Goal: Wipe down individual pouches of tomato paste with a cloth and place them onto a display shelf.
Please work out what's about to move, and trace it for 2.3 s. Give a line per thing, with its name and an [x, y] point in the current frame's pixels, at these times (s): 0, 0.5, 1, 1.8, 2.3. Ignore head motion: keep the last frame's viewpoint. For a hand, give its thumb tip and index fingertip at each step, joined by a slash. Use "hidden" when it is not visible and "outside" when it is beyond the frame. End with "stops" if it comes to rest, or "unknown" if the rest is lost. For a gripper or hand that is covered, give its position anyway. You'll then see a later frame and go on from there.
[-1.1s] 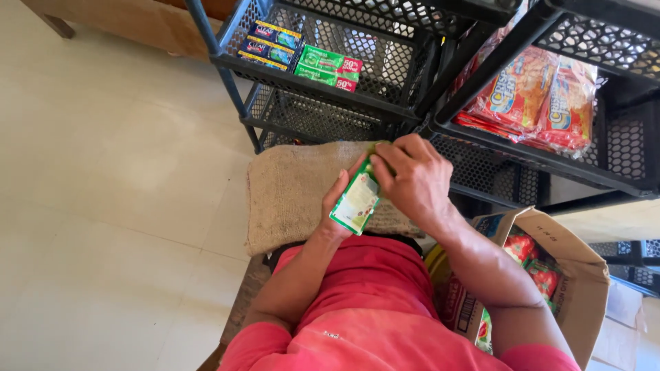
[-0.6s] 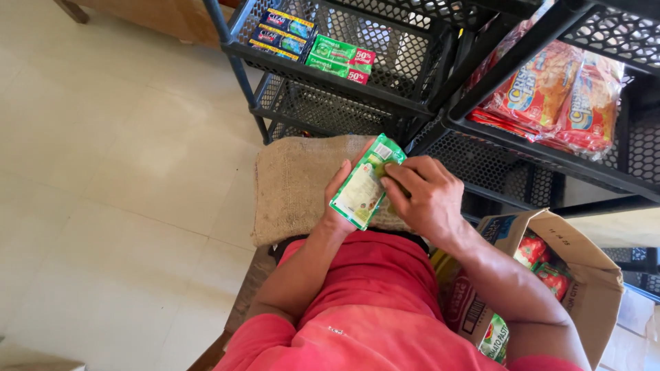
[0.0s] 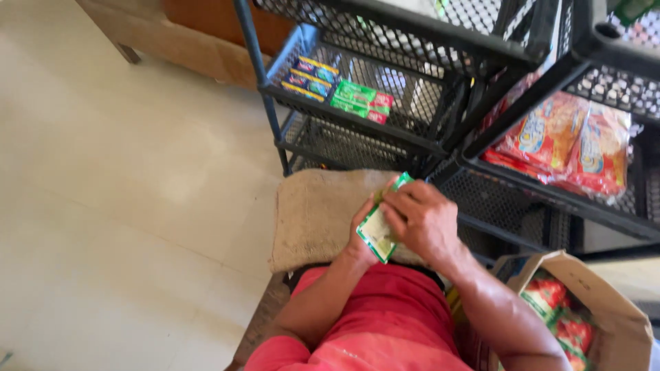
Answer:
small olive-green cloth: [381, 196] [378, 198] [397, 181] [385, 198] [377, 209]
right hand: [380, 207]/[383, 202] [373, 211]/[374, 204] [397, 187]/[399, 181] [374, 236]/[369, 225] [380, 216]/[381, 210]

